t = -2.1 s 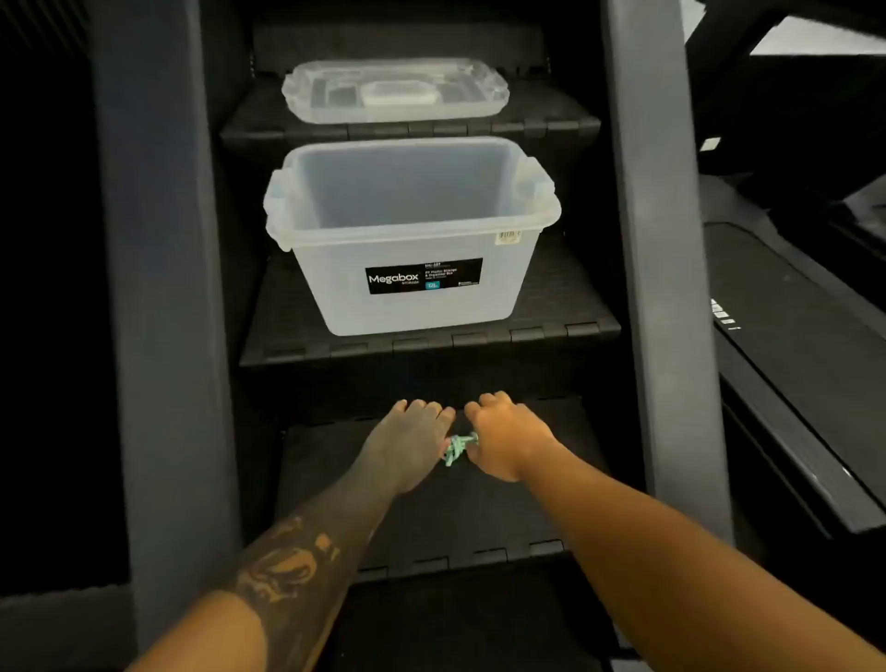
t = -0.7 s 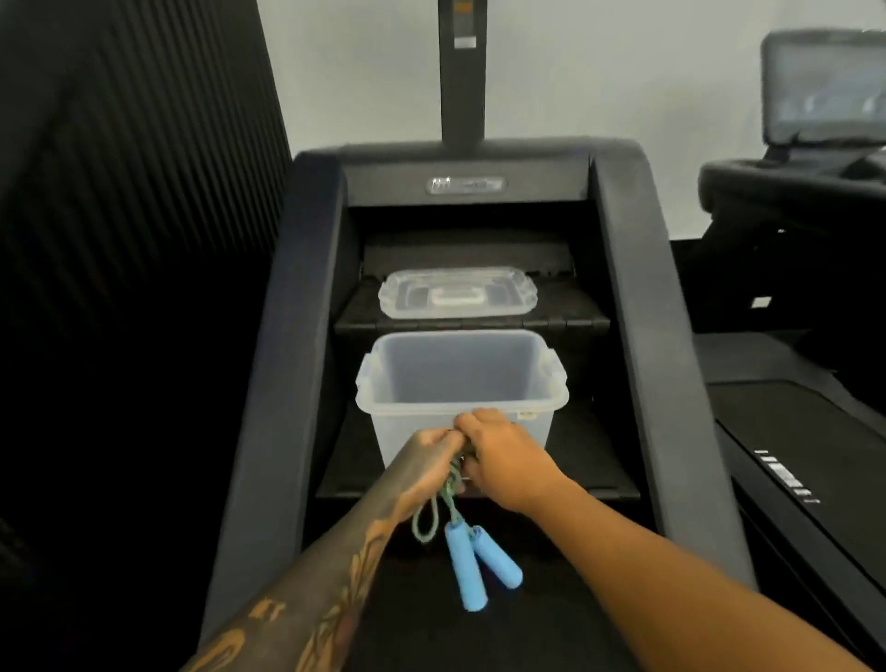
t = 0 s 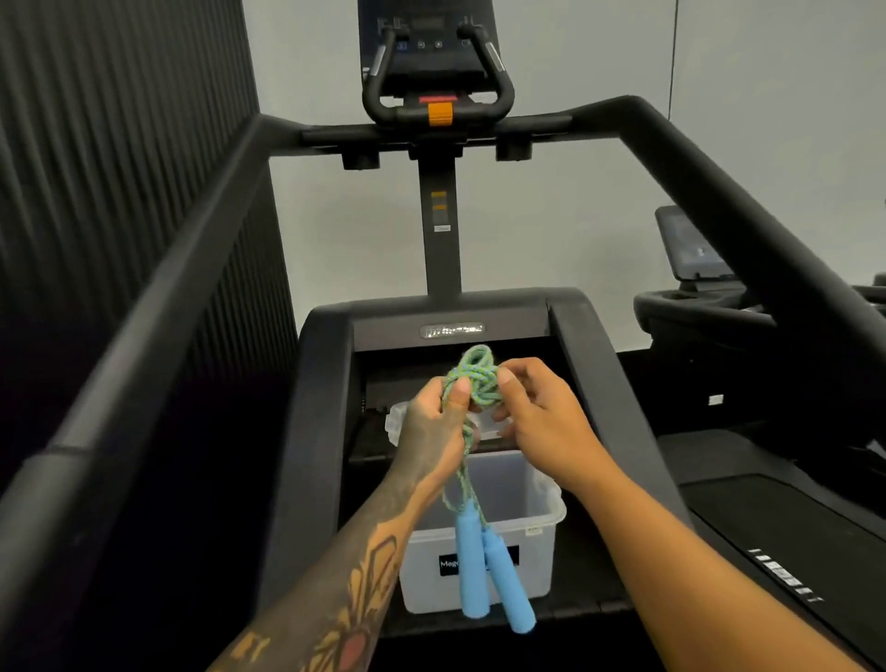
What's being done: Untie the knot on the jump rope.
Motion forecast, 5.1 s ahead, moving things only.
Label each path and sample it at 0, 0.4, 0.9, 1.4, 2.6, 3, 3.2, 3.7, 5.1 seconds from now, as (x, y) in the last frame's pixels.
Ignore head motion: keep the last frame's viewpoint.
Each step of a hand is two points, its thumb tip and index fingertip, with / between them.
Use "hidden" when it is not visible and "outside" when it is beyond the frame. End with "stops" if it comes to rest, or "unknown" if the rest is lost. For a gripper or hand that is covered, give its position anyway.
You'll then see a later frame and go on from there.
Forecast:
green jump rope with blue handles: (469, 416) (468, 403) (469, 409) (462, 408) (428, 418) (451, 400) (451, 397) (448, 400) (444, 385)
left hand: (464, 379)/(477, 388) (477, 362)/(485, 365) (486, 355)/(493, 372) (484, 359)/(487, 355) (449, 354)/(437, 378) (438, 345)/(467, 349) (443, 342)/(469, 355) (442, 343)/(459, 357) (435, 306)/(454, 314)
right hand: (499, 373)/(490, 377) (478, 364)/(479, 376) (482, 351)/(492, 362) (482, 364)/(470, 350) (529, 386)/(532, 391) (531, 359)/(535, 314) (473, 356)/(470, 360) (441, 401)/(432, 380) (457, 341)/(477, 380)

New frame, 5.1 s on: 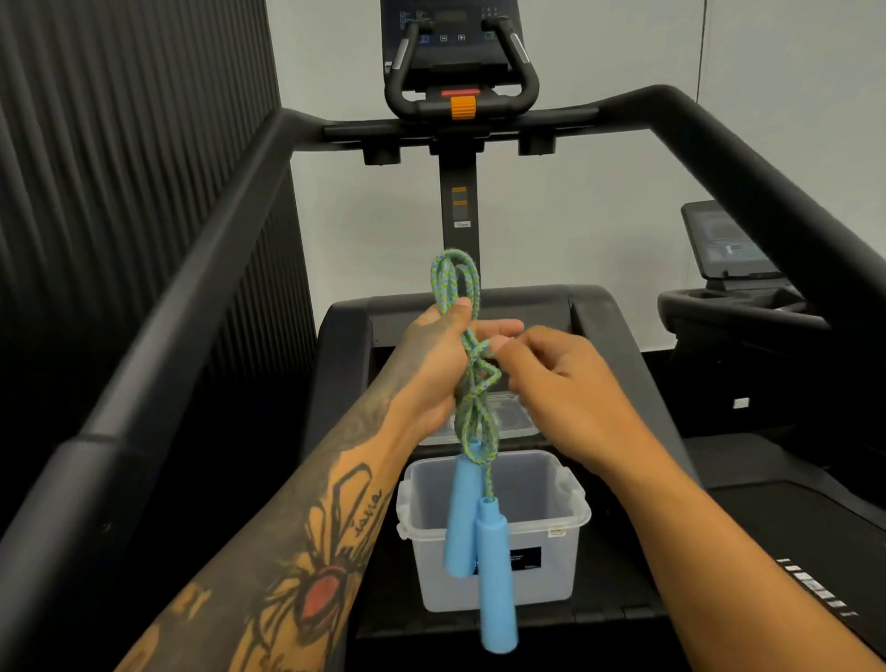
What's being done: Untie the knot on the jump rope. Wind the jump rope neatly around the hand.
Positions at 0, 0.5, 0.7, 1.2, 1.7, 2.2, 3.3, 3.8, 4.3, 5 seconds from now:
green jump rope with blue handles: (475, 381) (475, 389) (469, 385) (439, 437) (458, 372) (499, 342) (507, 355) (459, 343) (498, 345) (436, 351)
left hand: (465, 300)/(485, 308) (475, 312)/(493, 325) (468, 313)/(488, 323) (496, 368)/(504, 376) (489, 294)/(494, 373) (490, 315)/(466, 352) (495, 323)/(482, 345) (470, 286)/(470, 325) (478, 296)/(457, 331) (476, 300)/(468, 353)
right hand: (490, 335)/(510, 377) (496, 380)/(482, 372) (514, 389)/(508, 386) (464, 411)/(443, 295) (493, 362)/(487, 354) (509, 393)/(509, 391) (480, 350)/(489, 372) (469, 357)/(478, 372) (465, 413)/(489, 424) (461, 282)/(468, 310)

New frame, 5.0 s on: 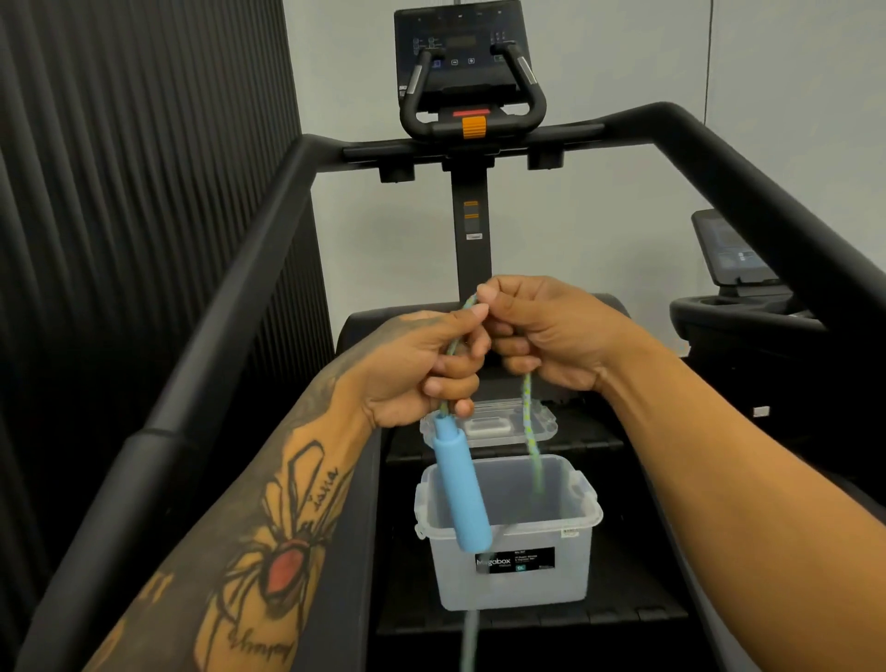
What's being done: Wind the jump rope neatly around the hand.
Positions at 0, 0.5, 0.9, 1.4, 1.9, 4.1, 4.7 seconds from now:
green jump rope with blue handles: (454, 353) (452, 384) (443, 376) (432, 375) (445, 368) (451, 334) (444, 344)
left hand: (489, 308)/(482, 354) (495, 355)/(551, 368) (470, 352)/(541, 337) (459, 356)/(520, 342) (451, 279)/(532, 365) (478, 308)/(518, 283) (472, 284)/(527, 334)
right hand: (475, 292)/(482, 317) (430, 304)/(428, 323) unknown

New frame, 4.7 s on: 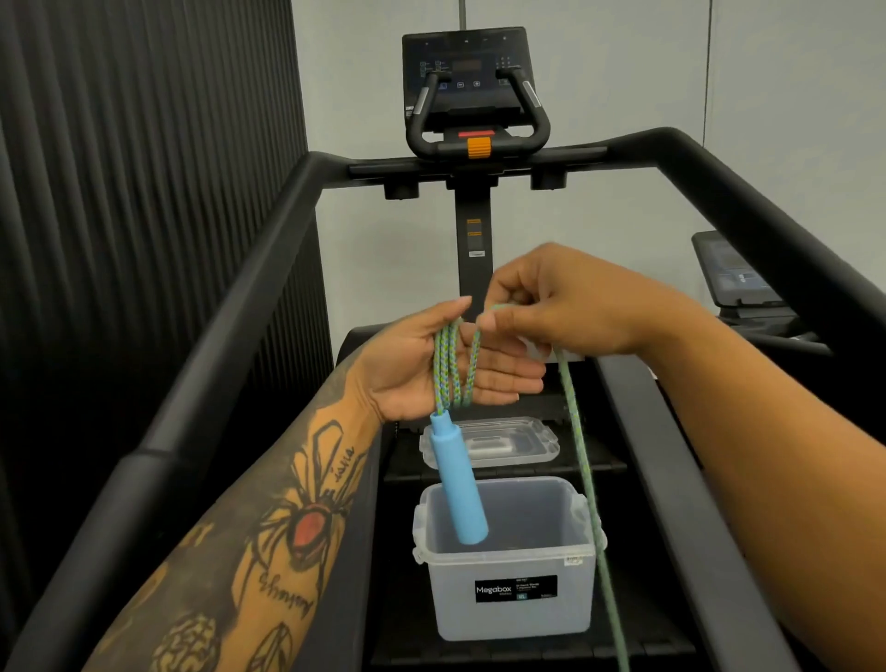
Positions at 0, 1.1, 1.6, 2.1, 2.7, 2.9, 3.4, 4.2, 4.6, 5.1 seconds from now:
green jump rope with blue handles: (451, 367) (463, 359) (458, 375) (459, 357) (443, 358) (439, 363) (462, 361) (449, 350) (469, 356) (467, 339)
left hand: (481, 307)/(536, 359) (490, 314)/(534, 324) (485, 313)/(538, 372) (490, 298)/(532, 331) (466, 307)/(500, 322) (462, 316)/(498, 335) (494, 323)/(523, 346) (468, 305)/(498, 326) (492, 305)/(523, 341) (484, 289)/(510, 305)
right hand: (478, 318)/(498, 331) (476, 376)/(467, 407) (484, 288)/(504, 309) (470, 303)/(468, 326) (475, 438)/(484, 469) (495, 413)/(525, 430) (475, 295)/(490, 314) (495, 406)/(522, 425) (488, 280)/(505, 299) (492, 341)/(486, 364)

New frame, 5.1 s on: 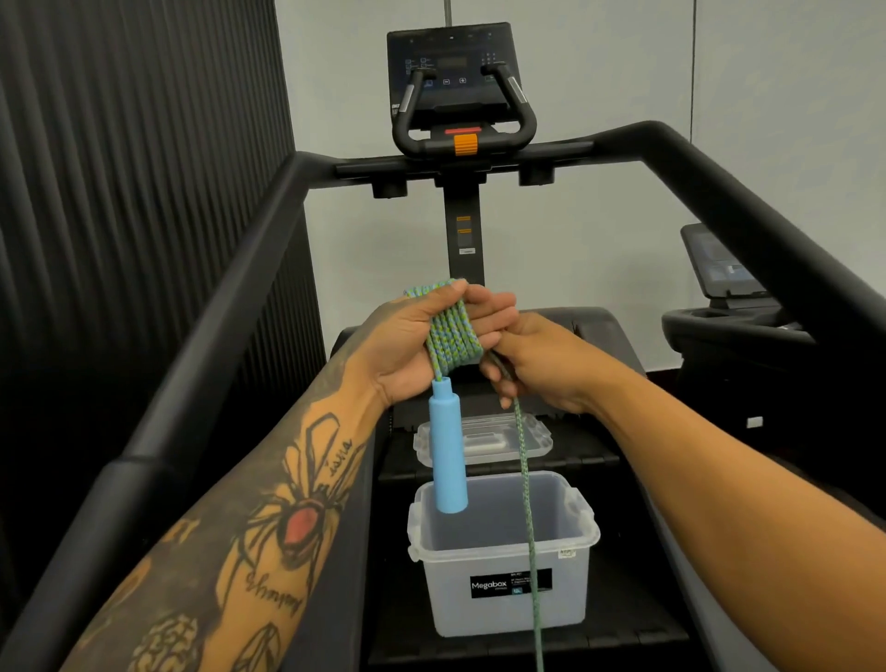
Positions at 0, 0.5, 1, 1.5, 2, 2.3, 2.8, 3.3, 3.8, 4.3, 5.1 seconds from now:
green jump rope with blue handles: (451, 337) (447, 341) (455, 340) (449, 333) (448, 339) (462, 344) (460, 338) (443, 340) (474, 354) (460, 342) (471, 361)
left hand: (467, 286)/(493, 301) (469, 304)/(489, 320) (485, 306)/(500, 314) (460, 298)/(485, 297) (457, 296)/(490, 319) (485, 314)/(508, 324) (472, 311)/(500, 305) (445, 311)/(477, 310) (504, 345)/(523, 338) (479, 313)/(497, 307) (502, 310)/(521, 336)
right hand: (477, 337)/(471, 361) (482, 347)/(503, 370) (480, 283)/(489, 308) (476, 336)/(475, 365) (486, 343)/(505, 365) (497, 288)/(507, 305) (495, 339)/(500, 371) (472, 401)/(497, 420) (482, 301)/(492, 302) (469, 383)/(472, 415) (468, 311)/(483, 315)

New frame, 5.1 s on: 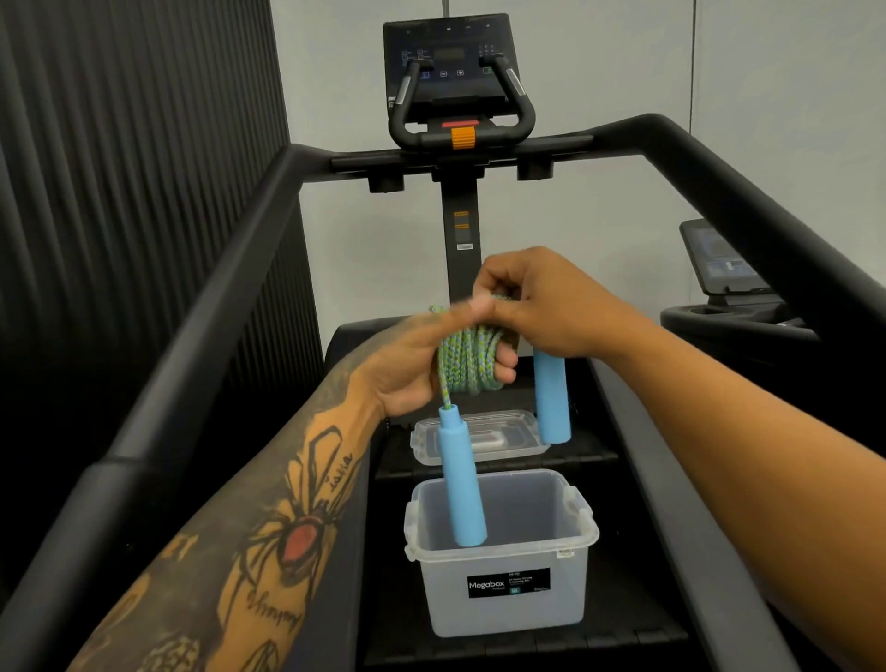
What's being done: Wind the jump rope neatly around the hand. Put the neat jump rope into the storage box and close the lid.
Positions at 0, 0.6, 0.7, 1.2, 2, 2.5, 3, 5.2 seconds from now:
green jump rope with blue handles: (468, 359) (469, 365) (470, 366) (468, 352) (472, 332) (489, 344) (521, 359) hidden
left hand: (500, 306)/(519, 333) (496, 354)/(498, 347) (494, 359)/(501, 350) (477, 341)/(496, 338) (463, 321)/(453, 293) (473, 331)/(478, 318) (512, 349)/(512, 335) unknown
right hand: (464, 306)/(481, 311) (478, 334)/(425, 326) (465, 379)/(430, 341) (463, 348)/(452, 344) (481, 312)/(472, 298) (495, 323)/(479, 321) (530, 343)/(514, 339) unknown

